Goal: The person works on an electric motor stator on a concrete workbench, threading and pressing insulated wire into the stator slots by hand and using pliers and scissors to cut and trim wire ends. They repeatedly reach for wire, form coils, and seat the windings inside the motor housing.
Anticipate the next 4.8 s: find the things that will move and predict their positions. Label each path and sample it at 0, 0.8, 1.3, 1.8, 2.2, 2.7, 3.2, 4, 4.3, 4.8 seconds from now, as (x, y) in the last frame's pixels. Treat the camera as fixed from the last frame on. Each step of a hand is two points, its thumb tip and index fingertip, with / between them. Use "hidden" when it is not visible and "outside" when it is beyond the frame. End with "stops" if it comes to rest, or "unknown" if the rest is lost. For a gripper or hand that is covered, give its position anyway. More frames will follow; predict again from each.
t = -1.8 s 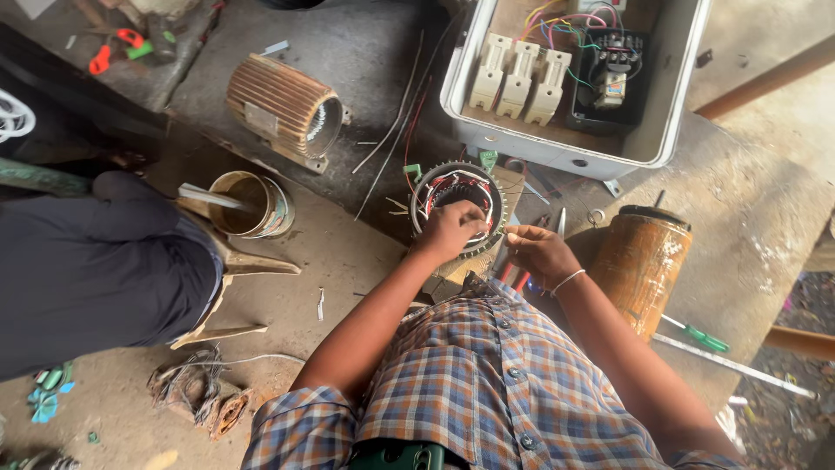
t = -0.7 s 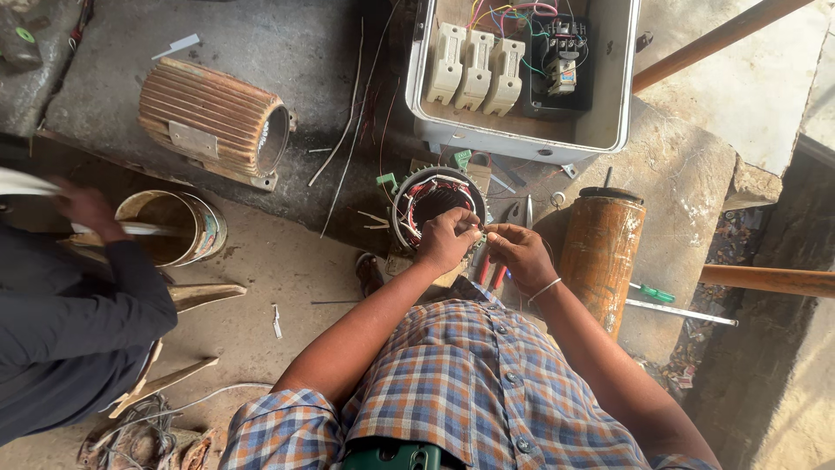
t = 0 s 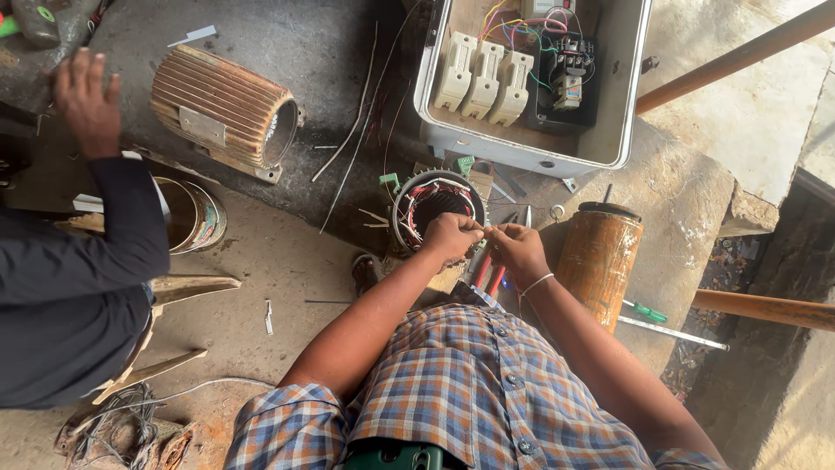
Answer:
white-sleeved stator lead wire: (483, 228) (481, 233) (509, 199) (505, 163) (505, 162) (504, 176) (502, 190) (514, 213) (513, 226) (510, 221)
left hand: (482, 234)/(481, 233) (485, 234)/(487, 233) (512, 194)/(510, 199) (513, 156)/(513, 160) (514, 159)/(515, 158) (518, 159)/(517, 164) (507, 191)/(508, 196) (516, 214)/(518, 219) (512, 225)/(512, 229) (511, 223)/(511, 227)
right hand: (488, 228)/(484, 235) (494, 243)/(495, 236) (514, 213)/(515, 203) (521, 169)/(514, 162) (511, 162)/(507, 164) (595, 129)/(602, 123) (575, 184)/(588, 142) (527, 233)/(524, 216) (524, 229)/(516, 238) (521, 227)/(524, 225)

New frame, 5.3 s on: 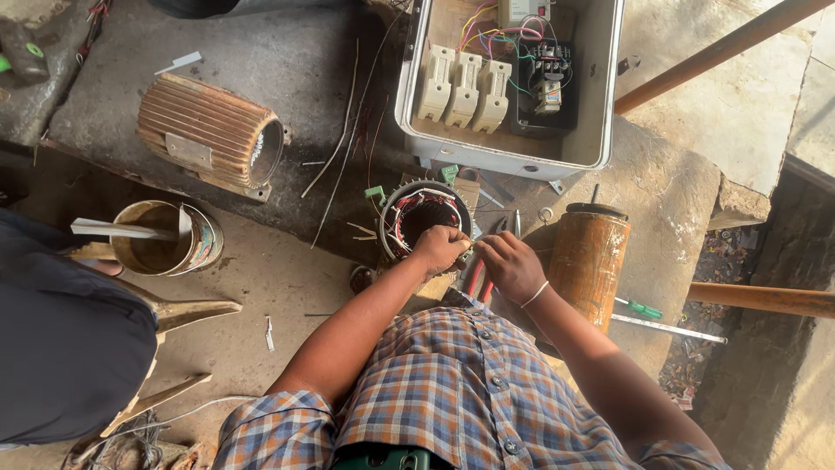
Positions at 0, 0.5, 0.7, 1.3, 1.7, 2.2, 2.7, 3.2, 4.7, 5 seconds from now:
red-handled pliers: (484, 261) (484, 261) (484, 261) (484, 261) (484, 261) (484, 261) (484, 261) (484, 261) (485, 245) (486, 242)
thin copper wire piece: hidden hidden hidden hidden hidden hidden hidden hidden (482, 271) (511, 257)
right hand: (486, 262)/(476, 243) (473, 254)/(472, 257) (483, 256)/(481, 248) (490, 274)/(483, 259) (496, 267)/(496, 252) (507, 239)/(497, 261) (476, 246)/(477, 243) (475, 248)/(476, 247) (462, 272)/(492, 251) (458, 269)/(499, 238)

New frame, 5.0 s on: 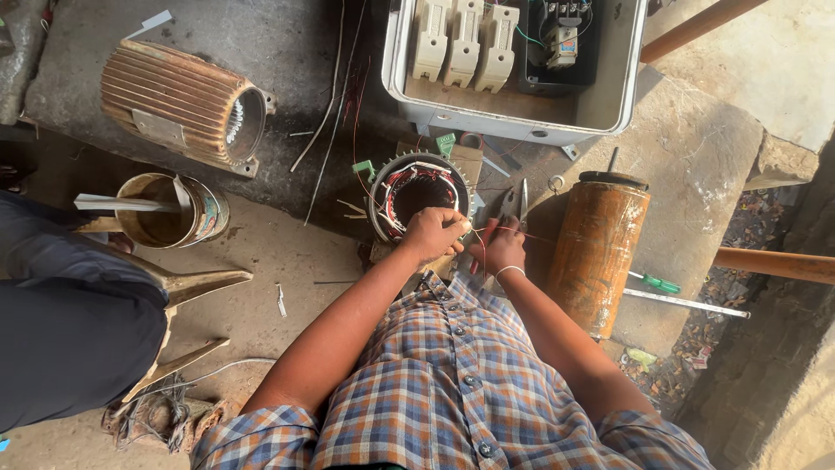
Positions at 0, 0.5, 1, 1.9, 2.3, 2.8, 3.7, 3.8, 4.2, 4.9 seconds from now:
red-handled pliers: (497, 226) (531, 269) (521, 255) (522, 261) (515, 258) (542, 275) (517, 277) (533, 289) (526, 264) (541, 292)
right hand: (469, 246)/(513, 212) (538, 294)/(536, 278) (537, 278)/(537, 250) (548, 301)/(548, 250) (534, 295)/(530, 261) (564, 312)/(565, 262) (537, 309)/(521, 292) (543, 322)/(534, 285) (550, 296)/(548, 255) (561, 331)/(548, 295)

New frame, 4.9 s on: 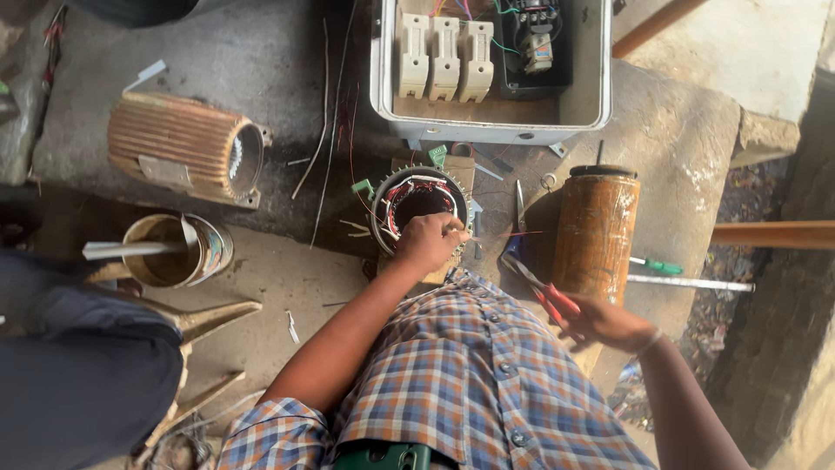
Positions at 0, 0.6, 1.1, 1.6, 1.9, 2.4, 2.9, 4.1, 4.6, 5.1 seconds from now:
red-handled pliers: (540, 287) (517, 307) (532, 309) (530, 280) (526, 278) (527, 278) (525, 275) (529, 237) (498, 232) (497, 228)
thin copper wire piece: (502, 235) hidden hidden (578, 230) (581, 232) (580, 232) (575, 231) hidden hidden hidden
left hand: (465, 237)/(460, 228) (486, 248)/(489, 239) (522, 235)/(523, 231) (538, 230)/(545, 229) (538, 234)/(545, 228) (534, 234)/(542, 229) (535, 230)/(541, 226) (485, 210)/(483, 203) (437, 219)/(445, 208) (445, 215)/(447, 209)
right hand: (566, 323)/(549, 290) (513, 341)/(524, 313) (523, 345)/(539, 316) (516, 309)/(535, 281) (512, 298)/(535, 271) (509, 298)/(535, 270) (509, 296)/(535, 267) (525, 261)/(529, 234) (498, 257)/(493, 232) (491, 249)/(485, 232)

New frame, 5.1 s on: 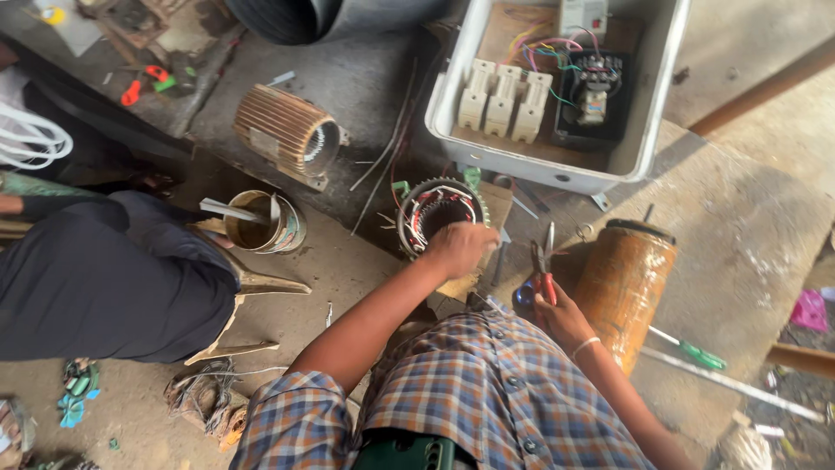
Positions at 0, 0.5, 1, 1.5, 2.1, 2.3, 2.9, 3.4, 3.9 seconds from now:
red-handled pliers: (544, 275) (550, 272) (585, 344) (604, 346) (577, 293) (566, 287) (556, 309) (562, 305) (558, 317)
thin copper wire piece: hidden (384, 152) (411, 155) (439, 158) hidden hidden hidden hidden hidden
white-sleeved stator lead wire: hidden hidden hidden (524, 290) (518, 270) (515, 267) (510, 272) stops
left hand: (491, 246)/(495, 241) (378, 163)/(380, 160) (410, 146)/(409, 143) (520, 291)/(515, 291) (521, 270)/(517, 279) (518, 267)/(513, 276) (511, 272)/(511, 273) stops
right hand: (532, 293)/(531, 278) (528, 287)/(540, 264) (563, 356)/(572, 345) (598, 382)/(611, 336) (620, 329)/(595, 279) (611, 319)/(584, 278) (577, 339)/(571, 309) (597, 339)/(585, 297) (578, 344)/(569, 314)

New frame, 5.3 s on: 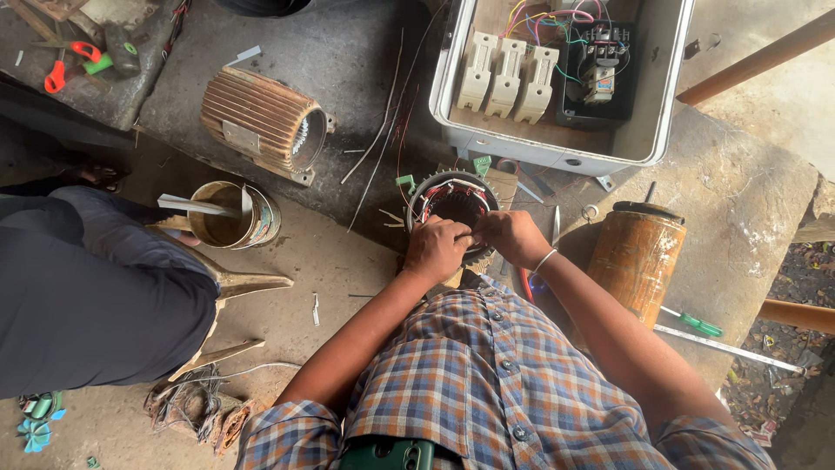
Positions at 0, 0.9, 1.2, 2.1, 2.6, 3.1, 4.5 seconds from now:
white-sleeved stator lead wire: (471, 235) (471, 241) (470, 236) (474, 234) (480, 229) (471, 238) (502, 252)
left hand: (471, 239)/(466, 233) (466, 243)/(466, 239) (463, 239)/(465, 233) (463, 233)/(470, 231) (472, 224)/(472, 224) (452, 245)/(455, 236) (505, 214)/(500, 211)
right hand: (481, 236)/(478, 230) (479, 241)/(476, 234) (485, 239)/(478, 229) (483, 236)/(480, 227) (484, 233)/(484, 223) (487, 237)/(479, 229) (568, 308)/(567, 302)

